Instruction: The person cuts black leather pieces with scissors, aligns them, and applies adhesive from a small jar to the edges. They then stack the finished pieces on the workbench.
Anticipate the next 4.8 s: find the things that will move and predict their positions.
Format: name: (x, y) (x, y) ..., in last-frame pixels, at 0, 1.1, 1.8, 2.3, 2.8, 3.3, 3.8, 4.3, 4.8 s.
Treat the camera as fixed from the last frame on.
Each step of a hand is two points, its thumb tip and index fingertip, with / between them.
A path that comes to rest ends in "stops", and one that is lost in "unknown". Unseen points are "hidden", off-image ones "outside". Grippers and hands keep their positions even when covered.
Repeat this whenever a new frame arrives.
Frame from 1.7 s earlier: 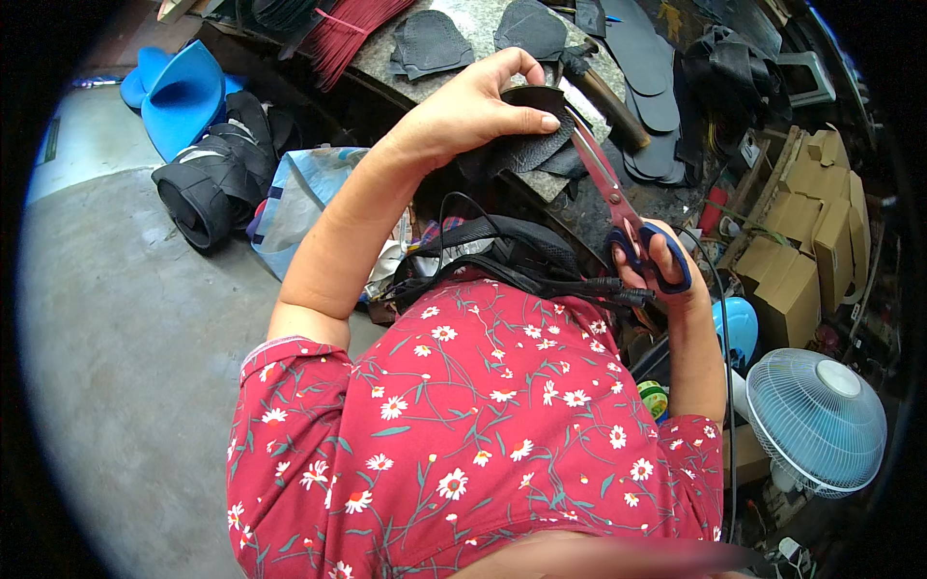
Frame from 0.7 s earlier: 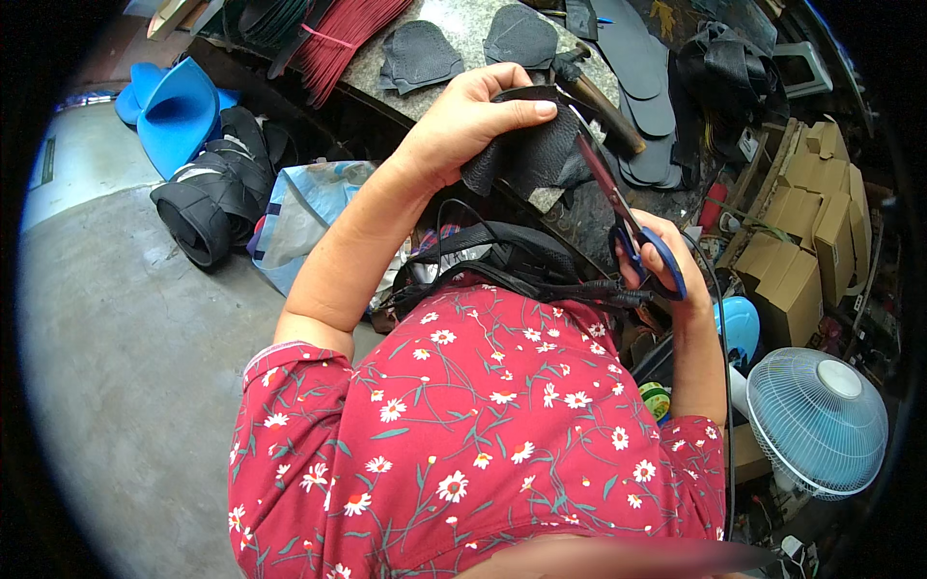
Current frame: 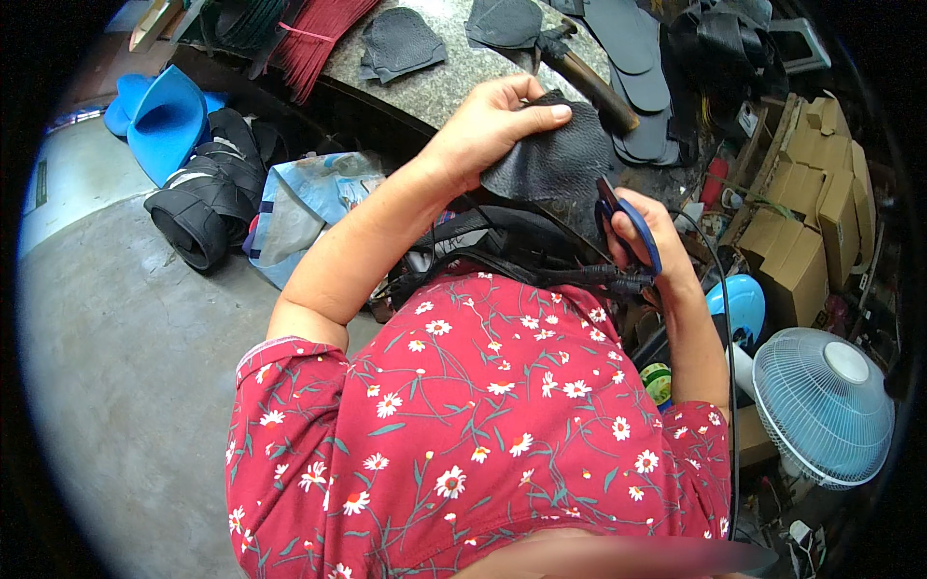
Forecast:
blue-handled scissors: (611, 203) (573, 102) (735, 127) (602, 71) (634, 87) (628, 75) (598, 59) (595, 61) (632, 92)
black leather piece: (553, 156) (490, 140) (551, 155) (535, 120) hidden hidden hidden hidden hidden
black leather piece: hidden (548, 135) (646, 94) (543, 113) (544, 133) stops
black leather piece: (504, 20) (504, 20) (504, 20) (504, 20) (514, 22) (565, 107) (527, 123) (542, 112) (570, 128)
left hand: (559, 109)/(550, 114) (495, 123)/(502, 106) (556, 140)/(565, 128) (530, 78)/(532, 68) (505, 30)/(492, 12) (567, 95)/(559, 41) (548, 135)/(536, 131) (502, 37)/(478, 29) outside
right hand: (608, 213)/(614, 230) (573, 134)/(595, 116) (670, 119)/(697, 118) (580, 98)/(597, 84) (599, 119)/(620, 107) (586, 126)/(609, 98) (559, 119)/(581, 85) (568, 103)/(586, 82) (600, 129)/(621, 115)

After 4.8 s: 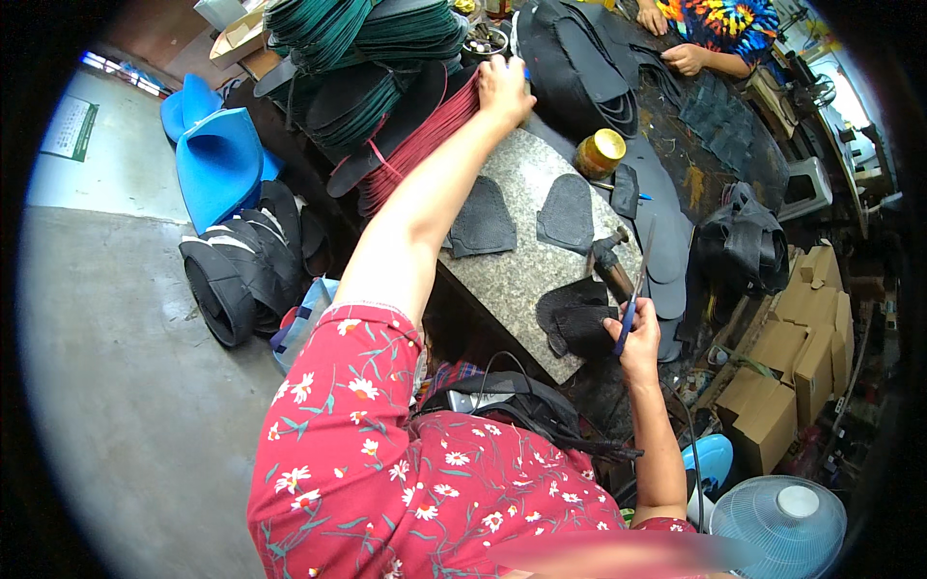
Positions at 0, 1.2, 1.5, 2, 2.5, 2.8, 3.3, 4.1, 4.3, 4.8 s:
blue-handled scissors: (637, 289) (637, 293) (645, 295) (656, 297) (667, 315) (659, 316) (659, 319) (661, 322) (662, 316) (686, 334)
black leather piece: (585, 329) (594, 335) (595, 339) (598, 333) (612, 333) (607, 335) (603, 336) (598, 354) (589, 377) (610, 400)
glue jar with blue lid: (521, 84) (539, 100) (530, 104) (530, 104) (530, 104) (530, 104) (530, 104) (530, 104) (530, 104) hidden
left hand: (533, 100)/(518, 68) (560, 118)/(525, 76) (575, 156)/(556, 114) (536, 89)/(532, 84) (486, 27)/(480, 22) (487, 29)/(482, 26) outside (603, 253)/(588, 232) (606, 354)/(603, 335) (621, 383)/(605, 352)
right hand: (605, 320)/(624, 309) (604, 328)/(625, 316) (608, 328)/(629, 315) (614, 325)/(636, 314) (624, 337)/(645, 329) (619, 338)/(640, 329) (619, 337)/(639, 329) (619, 345)/(641, 331) (616, 351)/(638, 331) (635, 361)/(659, 345)

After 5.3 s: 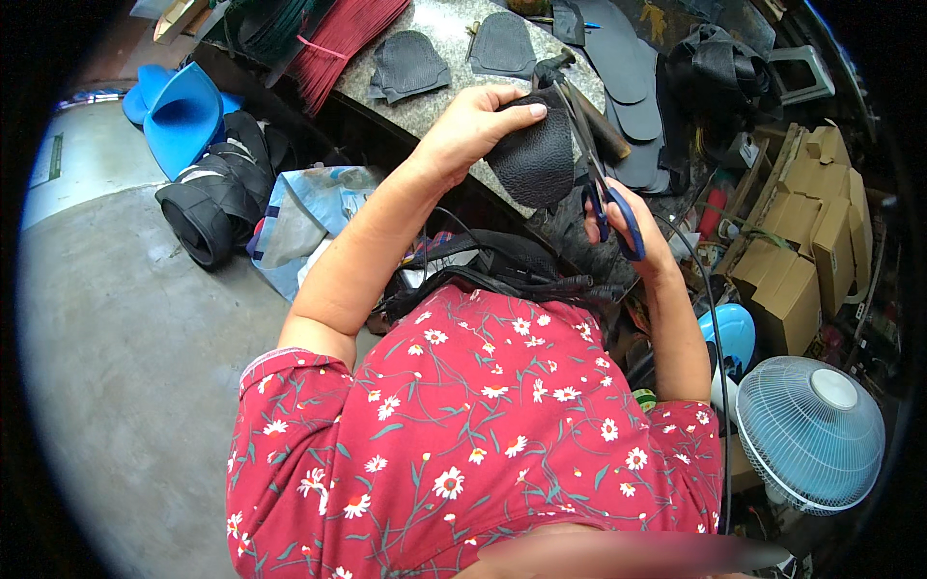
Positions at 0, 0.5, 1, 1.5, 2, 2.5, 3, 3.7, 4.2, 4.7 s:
blue-handled scissors: (597, 171) (599, 206) (600, 222) (594, 229) (591, 234) (589, 235) (589, 228) (591, 232) (583, 207) (586, 221)
black leather piece: (533, 149) (489, 156) (482, 168) (484, 177) (502, 216) (534, 215) (543, 223) (515, 216) (511, 190) (505, 191)
left hand: (542, 113)/(550, 109) (520, 137)/(516, 131) (518, 149)/(508, 142) (518, 157)/(514, 148) (526, 180)/(517, 178) (539, 174)/(543, 175) (550, 178)/(554, 182) (544, 186)/(545, 183) (524, 152)/(522, 132) (526, 157)/(519, 120)
right hand: (600, 202)/(590, 207) (620, 240)/(611, 248) (616, 250)/(613, 256) (610, 259)/(607, 264) (601, 268)/(596, 265) (610, 267)/(584, 270) (605, 264)/(579, 260) (610, 264)/(594, 269) (604, 245)/(583, 252) (601, 254)/(587, 260)

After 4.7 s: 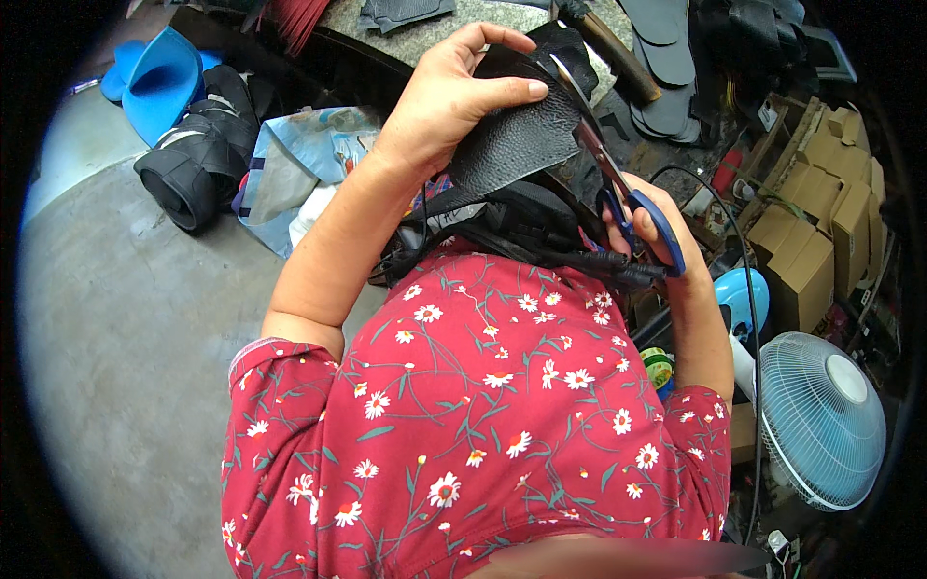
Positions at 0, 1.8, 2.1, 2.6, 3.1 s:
black leather piece: (516, 130) (524, 140) (536, 143) (525, 135) (526, 111)
left hand: (543, 91)/(534, 49) (556, 102)/(547, 51) (564, 105)/(554, 50) (558, 100)/(548, 42) (545, 103)/(544, 78)
right hand: (629, 212)/(608, 214) (647, 232)/(606, 223) (638, 228)/(601, 212) (629, 225)/(611, 223) (635, 207)/(608, 216)

